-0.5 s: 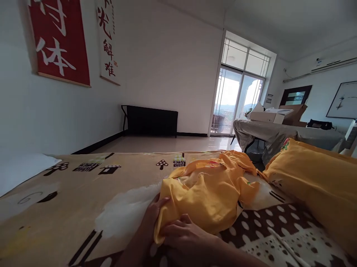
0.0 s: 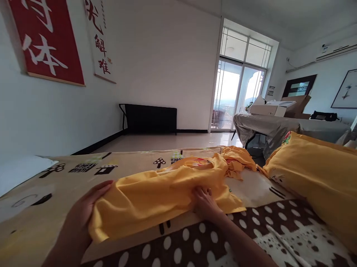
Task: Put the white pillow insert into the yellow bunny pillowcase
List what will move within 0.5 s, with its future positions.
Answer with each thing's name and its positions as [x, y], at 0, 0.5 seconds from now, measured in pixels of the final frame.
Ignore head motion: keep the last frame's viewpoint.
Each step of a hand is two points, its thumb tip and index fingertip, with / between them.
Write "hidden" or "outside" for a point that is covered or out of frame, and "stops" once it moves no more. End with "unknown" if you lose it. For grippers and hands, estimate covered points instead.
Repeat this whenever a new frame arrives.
left hand: [113, 187]/[113, 182] [140, 236]/[149, 210]
right hand: [196, 207]/[191, 193] [210, 200]/[204, 197]

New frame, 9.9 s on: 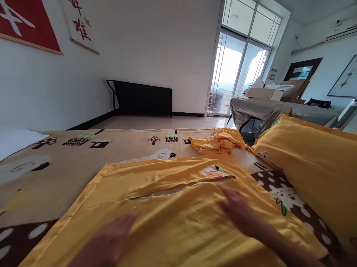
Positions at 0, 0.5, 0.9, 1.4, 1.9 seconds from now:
right hand: [225, 205]/[218, 191] [243, 191]/[240, 188] [220, 182]/[219, 183] [187, 221]/[181, 203] [260, 198]/[256, 193]

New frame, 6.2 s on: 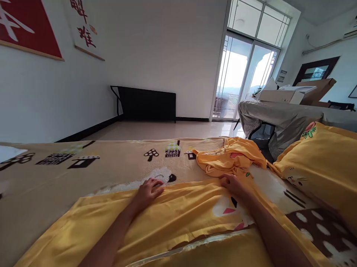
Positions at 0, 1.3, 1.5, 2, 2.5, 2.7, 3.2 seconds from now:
yellow bunny pillowcase: [181, 234] [182, 248] [176, 251] [181, 249] [183, 243] [180, 246] [181, 248]
left hand: [164, 188]/[163, 186] [158, 211]/[160, 197] [117, 219]/[124, 204] [171, 201]/[169, 188] [110, 209]/[114, 197] [142, 197]/[149, 182] [175, 195]/[174, 182]

